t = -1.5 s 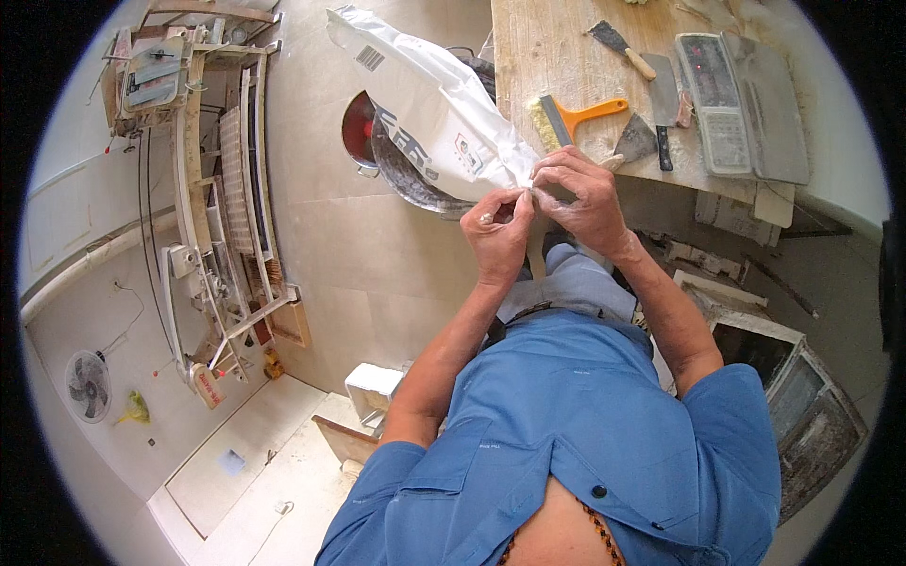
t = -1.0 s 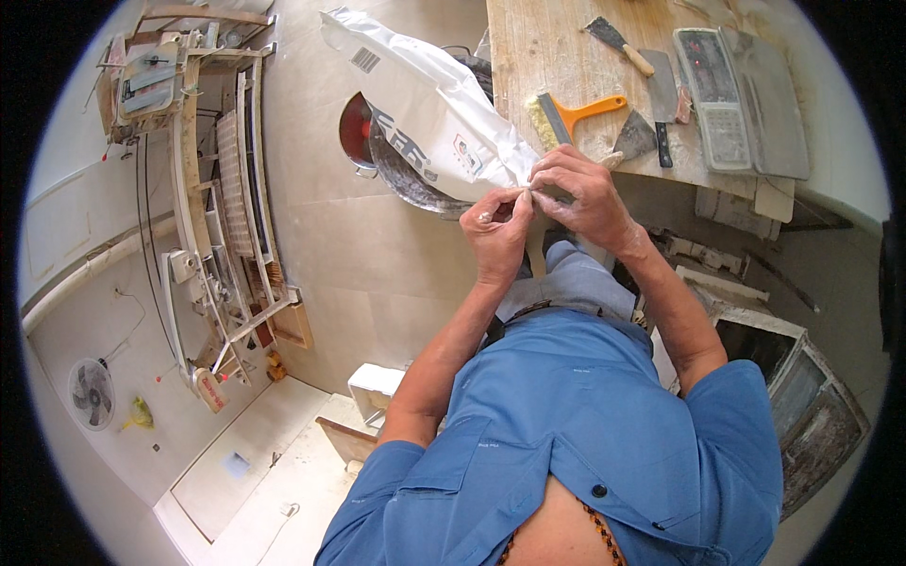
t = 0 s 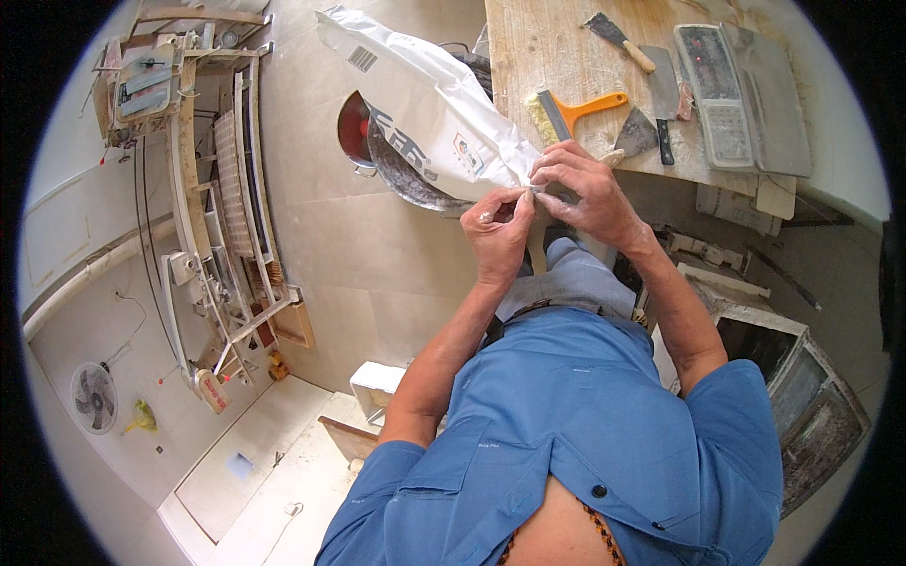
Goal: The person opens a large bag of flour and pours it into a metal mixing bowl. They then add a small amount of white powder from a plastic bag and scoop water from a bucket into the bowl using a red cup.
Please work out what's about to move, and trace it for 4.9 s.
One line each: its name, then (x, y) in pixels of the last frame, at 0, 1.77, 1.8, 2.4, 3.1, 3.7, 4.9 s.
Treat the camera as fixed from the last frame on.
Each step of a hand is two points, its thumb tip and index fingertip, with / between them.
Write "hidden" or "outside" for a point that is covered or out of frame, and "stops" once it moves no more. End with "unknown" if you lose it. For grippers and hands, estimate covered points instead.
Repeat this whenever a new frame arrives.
cleaver with black handle: (661, 95) (661, 95) (661, 95) (661, 95) (629, 109) (534, 192) (661, 108)
left hand: (527, 194)/(530, 191) (538, 206)/(540, 189) (539, 207)/(541, 189) (542, 202)/(532, 188) (516, 209)/(510, 207) (511, 215)/(505, 212) (395, 312)/(388, 313)
right hand: (544, 197)/(546, 184) (551, 198)/(554, 192) (550, 200)/(553, 194) (658, 139)/(675, 119) (646, 168)/(632, 186) (571, 217)/(578, 246) (667, 125)/(685, 128)

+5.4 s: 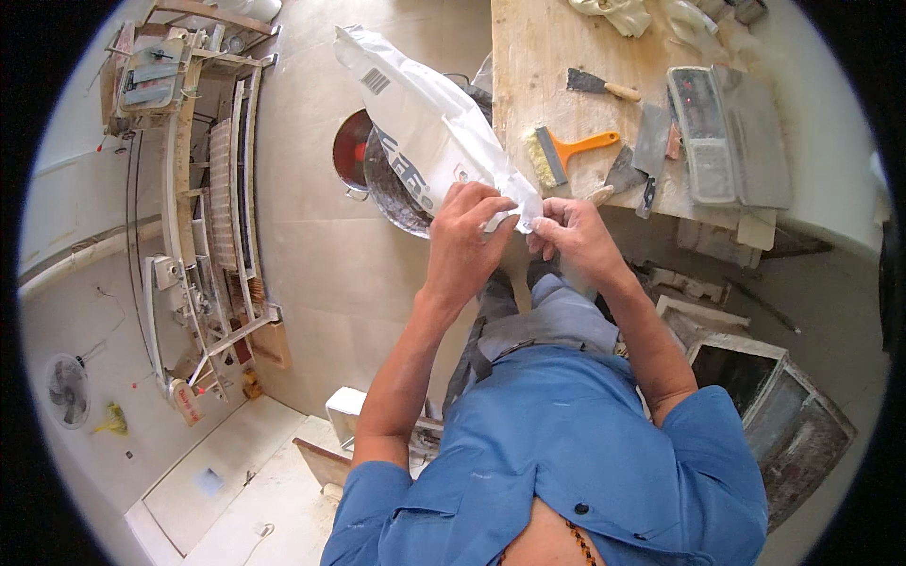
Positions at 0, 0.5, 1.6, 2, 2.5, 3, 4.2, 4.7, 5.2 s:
white stitching string: hidden hidden hidden (513, 224) (518, 224) (503, 221) (323, 77) (328, 96) (437, 70)
left hand: (510, 217)/(509, 203) (513, 229)/(515, 222) (513, 222)/(516, 217) (516, 226)/(517, 219) (523, 225)/(523, 220) (511, 217)/(509, 215) (243, 62)/(242, 63) (229, 85)/(247, 86) (403, 146)/(408, 147)
right hand: (533, 221)/(528, 227) (534, 222)/(524, 228) (537, 220)/(526, 226) (536, 221)/(527, 225) (540, 220)/(531, 226) (537, 220)/(528, 224) (543, 221)/(541, 226) (459, 94)/(448, 65) outside

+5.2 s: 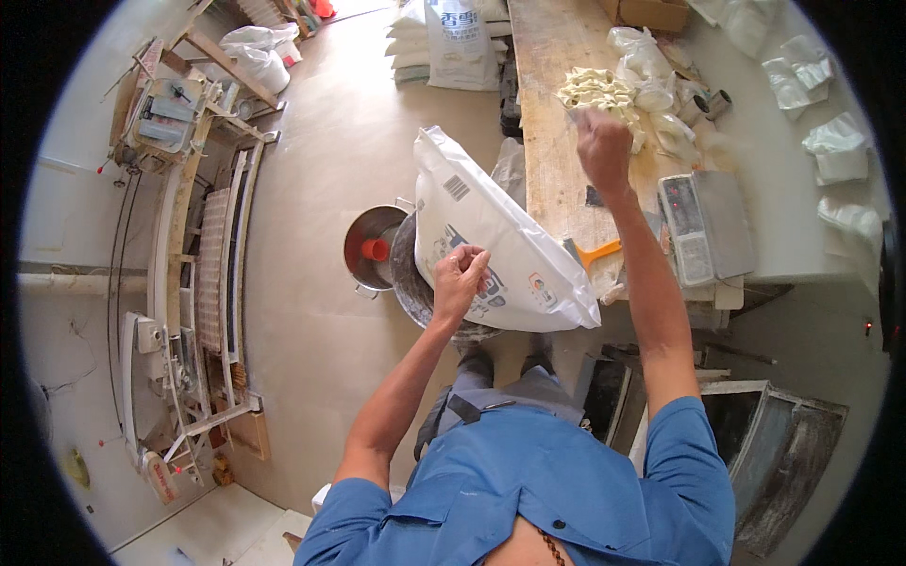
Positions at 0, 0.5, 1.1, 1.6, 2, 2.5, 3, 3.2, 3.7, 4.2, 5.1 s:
white stitching string: (527, 191) (525, 37) (295, 91) (325, 185) (408, 302) (530, 450) (269, 477) (261, 453) (244, 401) (157, 305) (193, 110)
left hand: (485, 253)/(484, 253) (473, 129)/(469, 125) (151, 77)/(180, 85) (218, 219)/(240, 223) (503, 272)/(527, 280) (520, 494)/(503, 487) (146, 436)/(158, 447) (181, 412)/(188, 425) (228, 400)/(234, 412) (141, 292)/(147, 307) (187, 112)/(191, 112)
right hand: (578, 113)/(586, 127) outside (438, 118)/(446, 105) (441, 122)/(461, 158) (557, 451)/(565, 456) (608, 428)/(600, 412) (405, 492)/(411, 499) (361, 484)/(369, 489) (256, 386)/(258, 396) (167, 320)/(156, 294) (186, 110)/(187, 108)

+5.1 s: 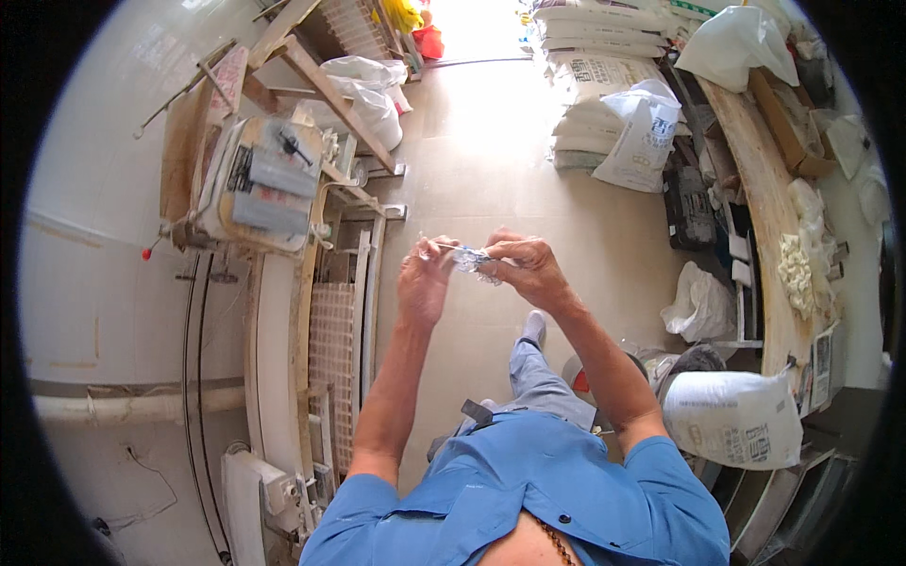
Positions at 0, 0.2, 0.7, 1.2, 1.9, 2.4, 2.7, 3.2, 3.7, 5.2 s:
white stitching string: (470, 259) (512, 171) (562, 76) (632, 32) hidden hidden hidden hidden hidden hidden
left hand: (416, 238)/(436, 245) (488, 184)/(514, 177) (567, 86)/(566, 78) (565, 60)/(566, 59) (537, 150)/(540, 158) (549, 119)/(544, 124) (557, 133)/(553, 140) (559, 109)/(554, 115) (558, 100)/(564, 106) (579, 176)/(566, 175)
right hand: (482, 271)/(477, 263) (520, 172)/(515, 168) (569, 82)/(563, 65) (634, 33)/(631, 31) (697, 29)/(695, 25) (706, 34)/(705, 33) (708, 37)/(709, 38) (708, 36)/(708, 35) (684, 26)/(687, 30) (422, 339)/(409, 336)

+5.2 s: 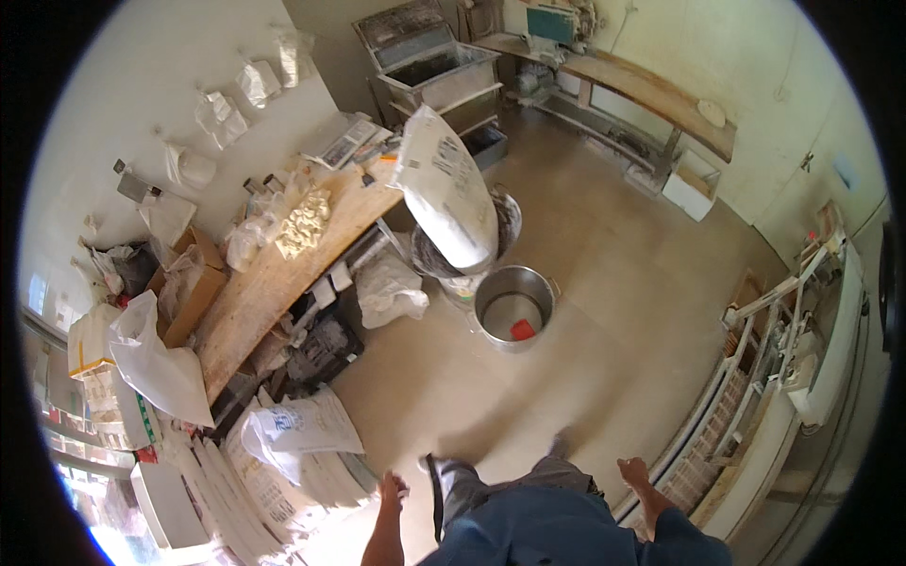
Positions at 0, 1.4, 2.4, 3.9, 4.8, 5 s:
left hand: (390, 470)/(398, 480) (534, 253)/(537, 258) (497, 165)/(503, 169) (555, 150)/(560, 155) (427, 232)/(427, 252) (423, 227)/(421, 244)
right hand: (618, 459)/(624, 468) (661, 191)/(666, 192) (504, 94)/(510, 97) (447, 138)/(446, 139) (452, 154)/(442, 158) (456, 158)/(447, 162)

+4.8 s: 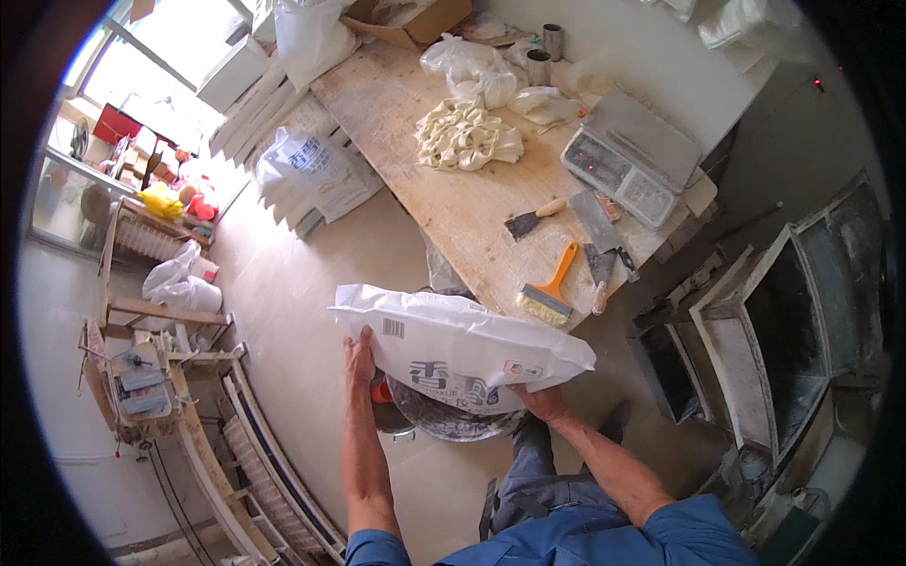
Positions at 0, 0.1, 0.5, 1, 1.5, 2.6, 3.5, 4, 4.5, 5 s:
large white flour bag: (456, 351) (459, 353) (446, 393) (481, 453) (737, 449) (729, 375) (786, 402) (794, 371) (813, 332) (776, 329)
left hand: (366, 328)/(362, 322) (361, 325)/(360, 317) (341, 377)/(346, 360) (354, 460)/(303, 416) (665, 422)/(666, 365) (665, 387)/(659, 388) (789, 339)/(784, 344) (749, 280)/(751, 288) (751, 292)/(744, 269) (725, 265)/(716, 269)
right hand: (509, 385)/(511, 365) (504, 388)/(508, 370) (495, 426)/(495, 410) (529, 468)/(528, 441) (758, 478)/(754, 447) (774, 350)/(773, 354) (764, 481)/(759, 482) (839, 412)/(825, 423) (845, 325)/(839, 346) (835, 344)/(831, 355)

